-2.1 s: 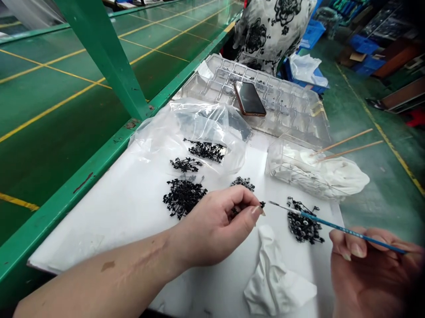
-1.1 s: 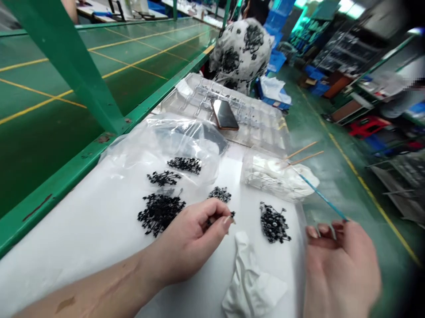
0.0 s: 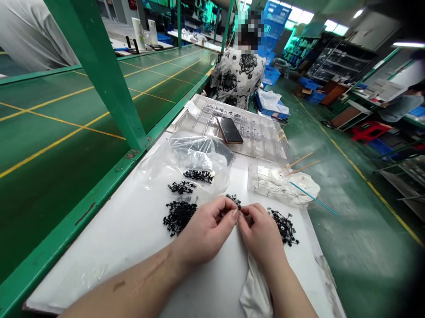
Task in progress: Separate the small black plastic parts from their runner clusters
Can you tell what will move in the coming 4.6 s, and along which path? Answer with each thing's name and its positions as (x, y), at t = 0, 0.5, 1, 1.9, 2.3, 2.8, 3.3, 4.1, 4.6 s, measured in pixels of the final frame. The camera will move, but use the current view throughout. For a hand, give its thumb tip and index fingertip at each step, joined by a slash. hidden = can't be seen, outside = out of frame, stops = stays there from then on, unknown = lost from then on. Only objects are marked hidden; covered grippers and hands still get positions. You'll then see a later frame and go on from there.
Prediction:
small black plastic stem: (238, 209) (247, 221) (250, 226) (249, 227) (246, 228) (245, 221) (276, 214) hidden hidden
left hand: (237, 212)/(237, 220) (245, 224)/(245, 232) (247, 229)/(249, 237) (246, 228)/(250, 236) (241, 224)/(244, 232) (240, 216)/(237, 222) (242, 234)/(233, 234) (250, 234)/(246, 232) (245, 230)/(243, 226)
right hand: (237, 214)/(236, 215) (258, 220)/(260, 213) (254, 228)/(258, 224) (249, 230)/(253, 225) (246, 233)/(249, 230) (246, 231)/(249, 222) (270, 212)/(269, 208) (264, 211)/(264, 205) unknown

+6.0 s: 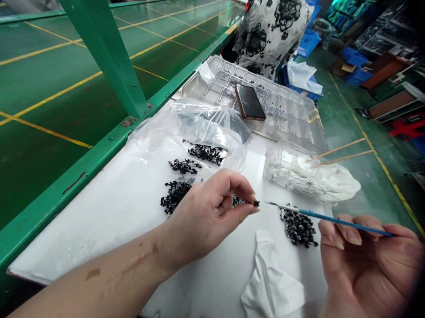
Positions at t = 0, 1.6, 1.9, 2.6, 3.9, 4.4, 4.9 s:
thin blue brush: (330, 219) hidden (356, 199) (348, 196) stops
small black plastic stem: (256, 203) (258, 208) (259, 207) (262, 212) (267, 219) (267, 222) (265, 223)
left hand: (257, 208)/(251, 200) (258, 212)/(253, 204) (255, 210)/(254, 206) (264, 215)/(255, 209) (268, 226)/(266, 218) (264, 228)/(267, 219) (262, 227)/(266, 219)

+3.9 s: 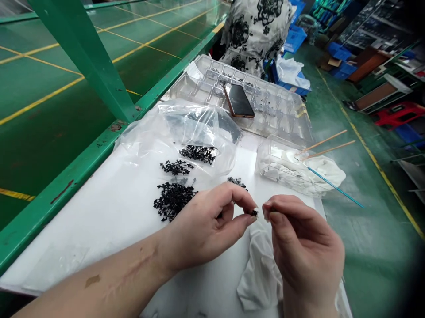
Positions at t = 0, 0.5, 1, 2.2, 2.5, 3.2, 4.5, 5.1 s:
small black plastic stem: (254, 213) (256, 216) (254, 217) (251, 220) (251, 221) (250, 226) (253, 217) (260, 204)
left hand: (255, 219)/(253, 212) (253, 222)/(255, 213) (252, 221)/(254, 213) (252, 231)/(263, 216) (253, 228)/(263, 220) (253, 227)/(251, 229) (249, 215)/(253, 209) (236, 201)/(235, 181)
right hand: (269, 215)/(275, 207) (262, 220)/(263, 214) (257, 222)/(257, 215) (257, 222)/(261, 215) (253, 225)/(256, 213) (250, 228)/(251, 218) (260, 224)/(263, 222) (268, 209)/(265, 208)

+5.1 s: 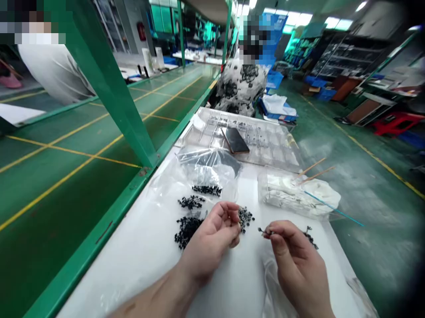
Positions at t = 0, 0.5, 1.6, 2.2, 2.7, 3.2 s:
small black plastic stem: (265, 231) (263, 242) hidden hidden hidden hidden
left hand: (242, 230)/(240, 213) (240, 230)/(239, 221) (260, 239)/(257, 243) (260, 247)/(268, 261) (260, 243)/(265, 251) (263, 238)/(257, 246)
right hand: (272, 236)/(270, 235) (264, 230)/(265, 242) (261, 246)/(258, 235) (267, 254)/(266, 240) (261, 249)/(257, 236) (377, 222)/(378, 232)

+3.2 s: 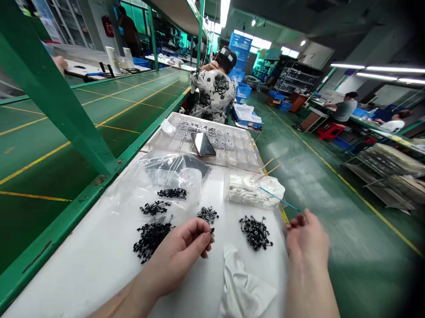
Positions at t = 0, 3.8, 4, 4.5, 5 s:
small black plastic stem: (212, 231) (198, 229) (196, 228) (201, 230) (210, 229)
left hand: (213, 231)/(211, 240) (200, 218)/(199, 225) (199, 216)/(197, 223) (202, 222)/(203, 228) (207, 233)/(209, 239)
right hand: (304, 206)/(307, 214) (300, 204)/(306, 207) (225, 217)/(224, 214) (220, 218)/(221, 219) (224, 233)/(227, 226)

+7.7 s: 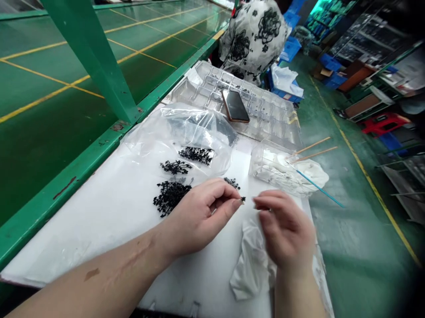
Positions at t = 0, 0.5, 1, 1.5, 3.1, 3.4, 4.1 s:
thin blue brush: (319, 187) (313, 186) (309, 185) (299, 203) (322, 185) (325, 188) (325, 188)
small black plastic stem: (242, 200) (240, 201) (236, 194) (238, 195) (237, 197) (234, 196) (238, 196)
left hand: (237, 201)/(237, 210) (240, 201)/(235, 216) (231, 195)/(228, 207) (232, 199)/(233, 207) (231, 197)/(232, 209) (232, 193)/(230, 204) (236, 197)/(235, 205)
right hand: (256, 208)/(254, 202) (336, 198)/(332, 205) (350, 199)/(344, 199) (341, 202)/(330, 207) (350, 197)/(342, 207) (367, 205)/(365, 209) (240, 195)/(238, 199)

